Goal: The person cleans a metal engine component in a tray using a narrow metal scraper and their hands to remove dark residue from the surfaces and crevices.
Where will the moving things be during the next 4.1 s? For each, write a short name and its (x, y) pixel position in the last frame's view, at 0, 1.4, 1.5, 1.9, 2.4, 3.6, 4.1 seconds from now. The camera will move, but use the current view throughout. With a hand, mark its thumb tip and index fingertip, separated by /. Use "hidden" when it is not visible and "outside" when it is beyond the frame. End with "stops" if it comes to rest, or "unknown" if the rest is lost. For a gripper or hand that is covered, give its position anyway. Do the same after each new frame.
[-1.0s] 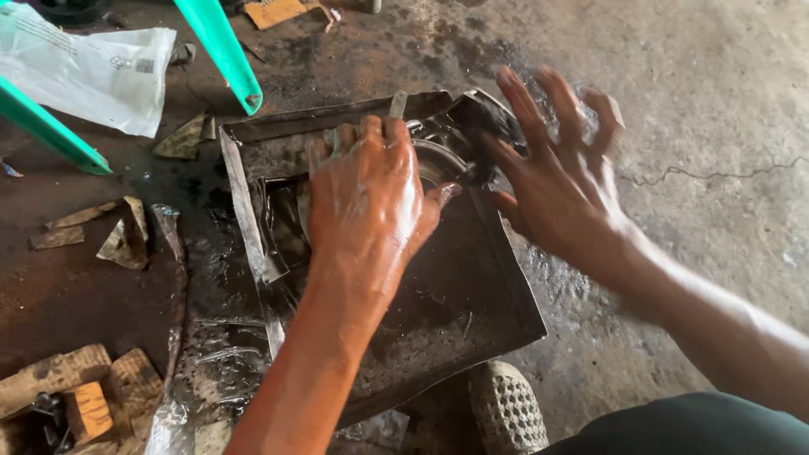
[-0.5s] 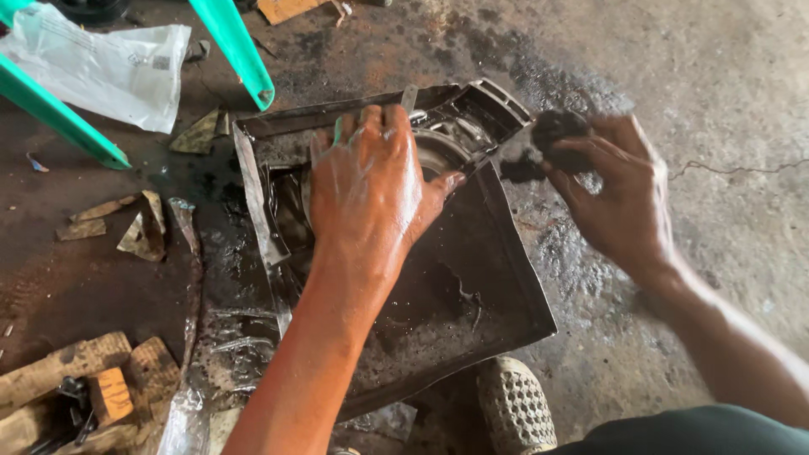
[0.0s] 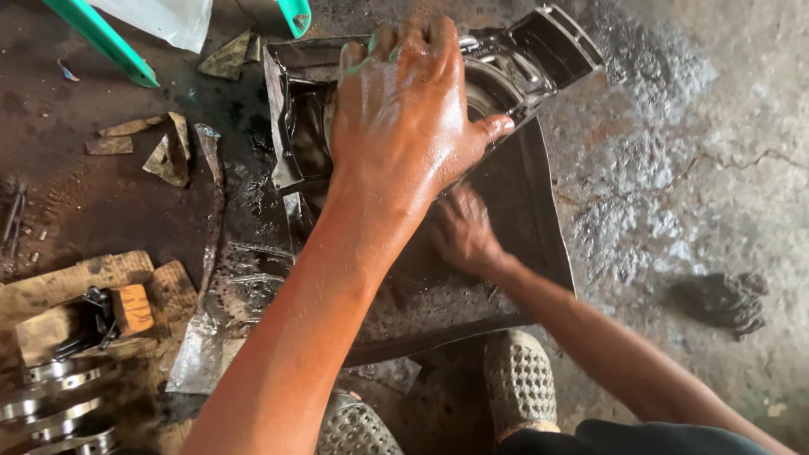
metal engine casing: (430, 126) (417, 125) (414, 121) (407, 121) (414, 119) (414, 119) (427, 108)
narrow metal scraper: (466, 43) (448, 6) (441, 6) (442, 10) (446, 10) (452, 14) (460, 12)
left hand: (507, 124)/(438, 7) (483, 121)/(440, 49) (482, 120)/(437, 50) (483, 122)/(434, 38) (484, 123)/(435, 45) (485, 127)/(438, 39) (477, 122)/(442, 44)
right hand: (437, 228)/(444, 196) (469, 46)/(448, 15) (479, 52)/(459, 26) (515, 59)/(487, 26) (493, 48)/(466, 15) (521, 44)/(521, 21) (556, 86)/(546, 49)

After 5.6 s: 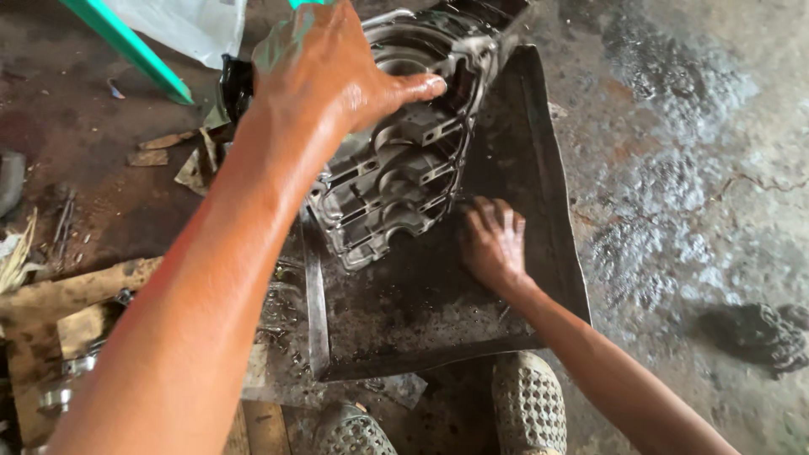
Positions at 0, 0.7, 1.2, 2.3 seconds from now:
metal engine casing: (392, 139) (381, 131) (376, 138) (404, 117)
narrow metal scraper: (383, 19) (359, 9) (357, 22) (369, 38)
dark oily rag: (465, 221) (466, 158) (455, 170) (550, 139)
left hand: (430, 87)/outside (402, 44)/(349, 3) (374, 30)/outside (302, 78)/(313, 79)
right hand: (457, 236)/(465, 207) (458, 166)/(467, 149) (461, 172)/(473, 153) (543, 106)/(526, 100)

